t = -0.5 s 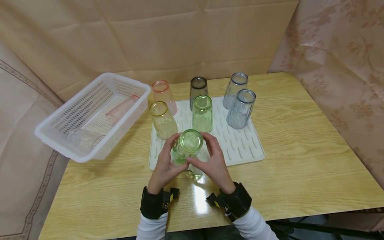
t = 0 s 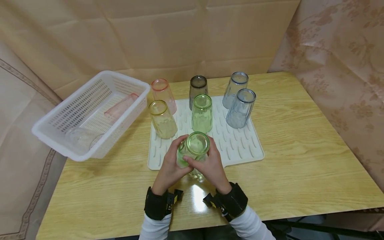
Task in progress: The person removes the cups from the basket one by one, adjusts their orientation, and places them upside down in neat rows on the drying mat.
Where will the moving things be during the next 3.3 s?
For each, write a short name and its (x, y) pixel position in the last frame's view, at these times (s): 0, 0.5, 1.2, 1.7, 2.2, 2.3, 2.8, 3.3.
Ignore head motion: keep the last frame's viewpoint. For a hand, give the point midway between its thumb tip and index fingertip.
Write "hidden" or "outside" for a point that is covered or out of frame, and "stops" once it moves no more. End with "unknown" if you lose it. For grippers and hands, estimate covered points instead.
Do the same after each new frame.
green faceted glass: (194, 149) (198, 149) (216, 141) (239, 132) (249, 131) stops
left hand: (191, 150) (191, 150) (183, 150) stops
right hand: (192, 145) (196, 145) (216, 136) (239, 127) (249, 125) stops

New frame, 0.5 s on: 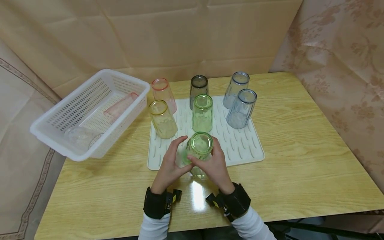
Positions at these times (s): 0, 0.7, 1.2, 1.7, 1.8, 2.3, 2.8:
green faceted glass: (198, 149) (216, 142) (240, 133) (250, 132) stops
left hand: (191, 150) (183, 150) stops
right hand: (196, 145) (217, 136) (239, 127) (249, 126) stops

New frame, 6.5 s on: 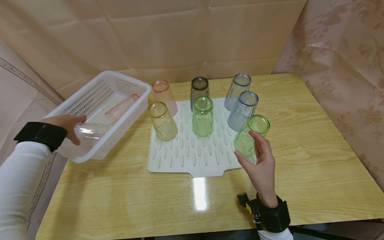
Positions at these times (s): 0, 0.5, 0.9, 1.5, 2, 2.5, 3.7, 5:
clear colourless glass: (92, 132) (81, 130) (68, 126) (74, 131) (95, 142) (136, 161) (174, 168) (196, 151)
left hand: (83, 133) (71, 131) (58, 128) (64, 132) (87, 142) (126, 158) (169, 162) (176, 139)
right hand: (244, 142) (240, 142) (235, 143) (232, 144) (223, 149) (197, 161) (171, 163) (195, 152)

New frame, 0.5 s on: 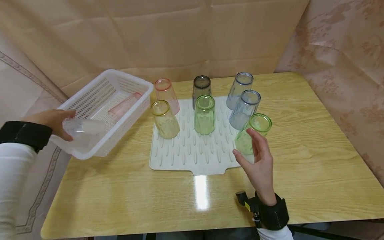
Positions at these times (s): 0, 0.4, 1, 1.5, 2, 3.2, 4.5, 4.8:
clear colourless glass: (84, 128) (72, 124) (78, 129) (98, 140) (138, 159) (176, 166) (198, 149) (207, 141)
left hand: (75, 128) (62, 125) (68, 129) (90, 139) (129, 155) (171, 160) (178, 137) (166, 132)
right hand: (242, 140) (236, 141) (234, 143) (224, 147) (199, 159) (173, 161) (197, 150) (205, 145)

